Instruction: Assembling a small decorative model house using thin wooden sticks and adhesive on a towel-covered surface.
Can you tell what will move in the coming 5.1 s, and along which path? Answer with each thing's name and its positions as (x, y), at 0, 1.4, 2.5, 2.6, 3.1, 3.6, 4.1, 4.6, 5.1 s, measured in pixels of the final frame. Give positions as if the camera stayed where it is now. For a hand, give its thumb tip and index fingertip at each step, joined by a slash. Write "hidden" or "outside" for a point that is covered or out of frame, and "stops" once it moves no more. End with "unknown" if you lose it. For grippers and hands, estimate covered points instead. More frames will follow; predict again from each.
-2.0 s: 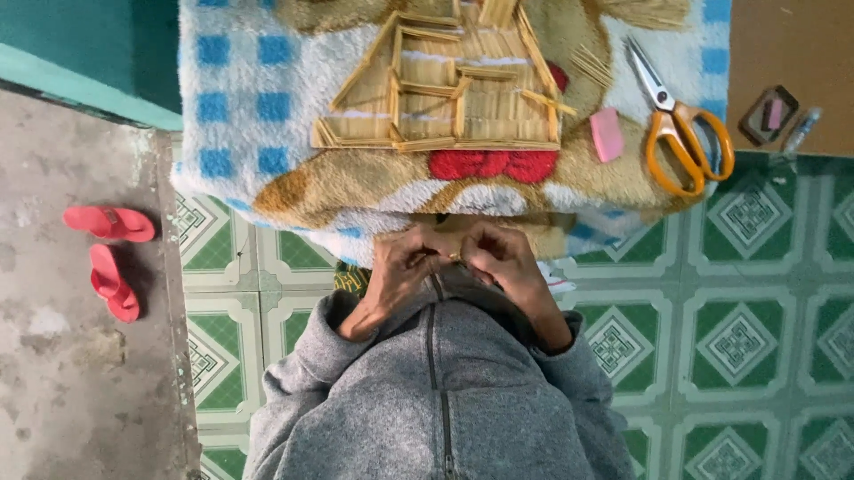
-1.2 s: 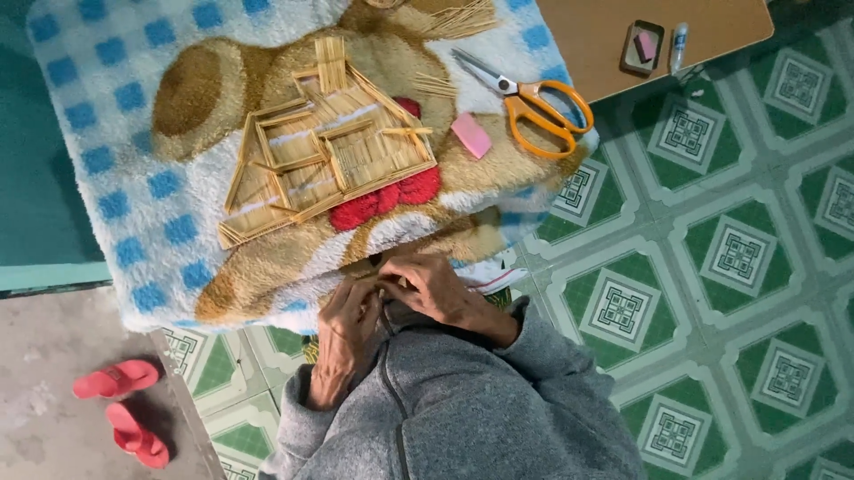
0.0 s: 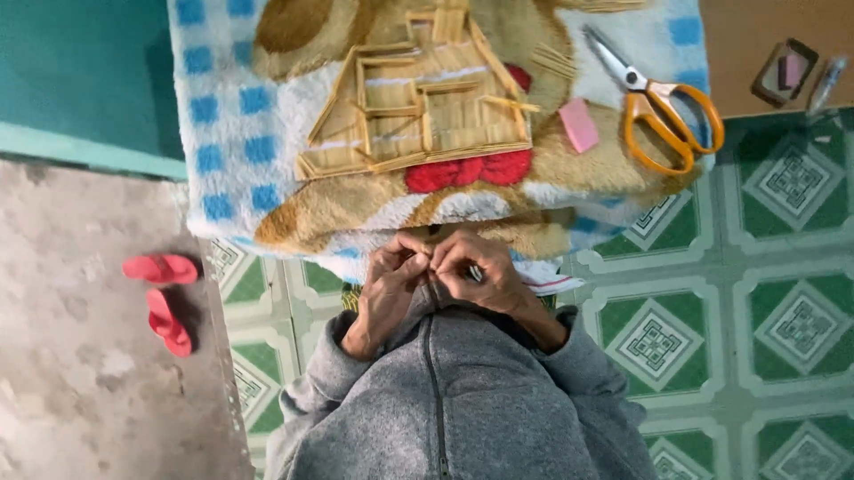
small bunch of thin wooden sticks: (430, 260) (411, 243) (419, 246) (419, 246) (415, 247) (422, 250) (432, 250) (426, 259) (433, 253)
left hand: (428, 255)/(428, 252) (417, 248)/(413, 243) (426, 256)/(424, 242) (426, 259)/(425, 245) (420, 253)/(419, 243) (417, 252)/(417, 252) (417, 260)/(426, 256) stops
right hand: (434, 273)/(439, 272) (418, 258)/(426, 252) (422, 251)/(420, 248) (419, 252)/(420, 250) (423, 256)/(422, 257) (438, 248)/(440, 254) (437, 249)/(436, 248) (433, 257)/(438, 261) (440, 251)/(440, 242)

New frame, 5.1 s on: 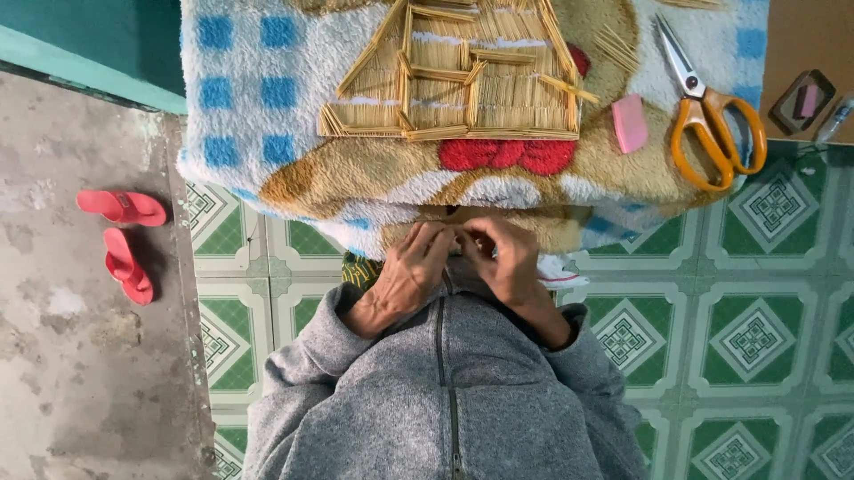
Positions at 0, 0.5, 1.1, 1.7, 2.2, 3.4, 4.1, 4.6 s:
small bunch of thin wooden sticks: (458, 235) (443, 236) (458, 257) (456, 268) (467, 264) (463, 256) (451, 261) (447, 259)
left hand: (442, 239)/(453, 236) (446, 232)/(440, 229) (431, 255)/(443, 245) (456, 277)/(458, 244) (455, 268)/(454, 260) (461, 263)/(455, 259) (462, 274)/(462, 255) (461, 264)/(457, 251)
right hand: (463, 233)/(465, 224) (448, 242)/(449, 231) (473, 262)/(477, 260) (477, 261)/(478, 256) (470, 263)/(477, 257) (466, 253)/(472, 248) (481, 247)/(484, 245) (466, 257)/(468, 256)

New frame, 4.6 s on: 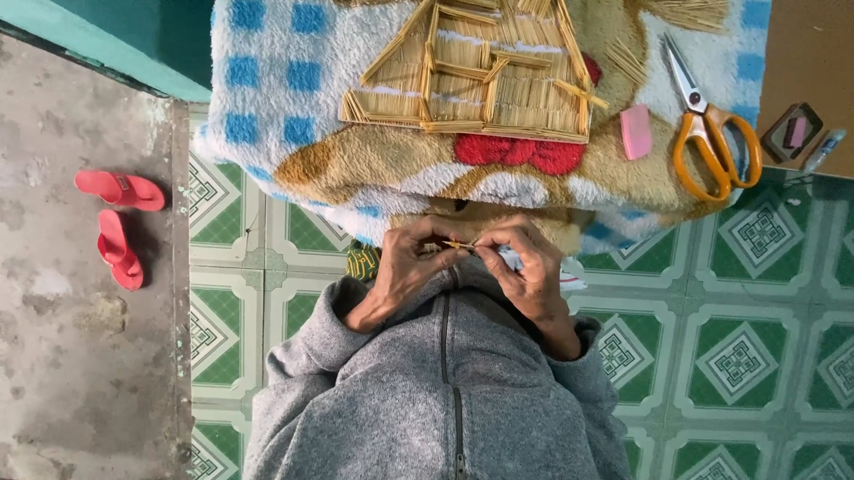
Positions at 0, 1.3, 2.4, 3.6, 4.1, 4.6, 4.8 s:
small bunch of thin wooden sticks: (458, 244) (477, 247) (474, 244) (467, 235) (480, 233) stops
left hand: (470, 251)/(466, 238) (461, 245)/(460, 240) (468, 240)/(465, 242) (464, 232)/(466, 230) stops
right hand: (477, 241)/(479, 241) (480, 243)/(487, 243) (468, 240)/(474, 242) (474, 228)/(477, 229) (485, 225)/(493, 237) (548, 185)/(542, 181) (652, 73)/(652, 78)

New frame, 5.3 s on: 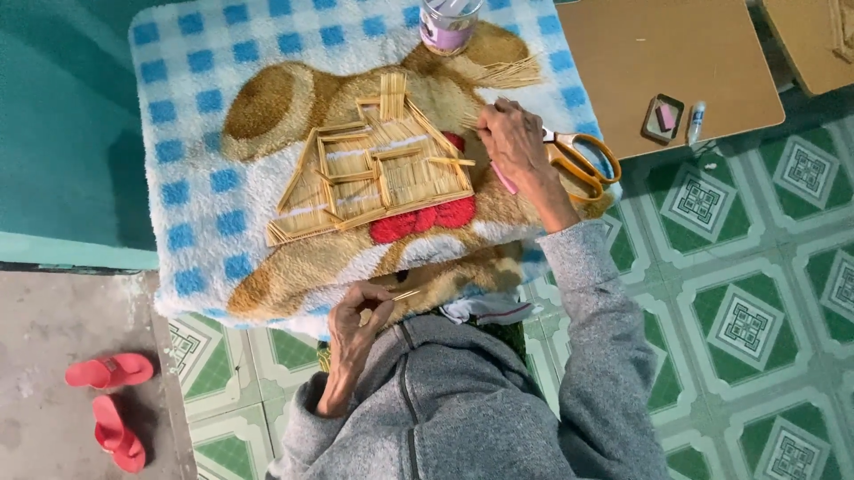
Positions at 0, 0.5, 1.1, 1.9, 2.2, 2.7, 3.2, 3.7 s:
single thin wooden stick: (472, 124) (484, 112) (419, 298) hidden hidden hidden hidden hidden
right hand: (483, 131)/(488, 137) (487, 106)/(490, 101) (430, 282)/(426, 278) (417, 289)/(414, 288) (409, 282)/(409, 281) (394, 290)/(398, 291) (397, 284)/(400, 283) (396, 291)/(399, 290)

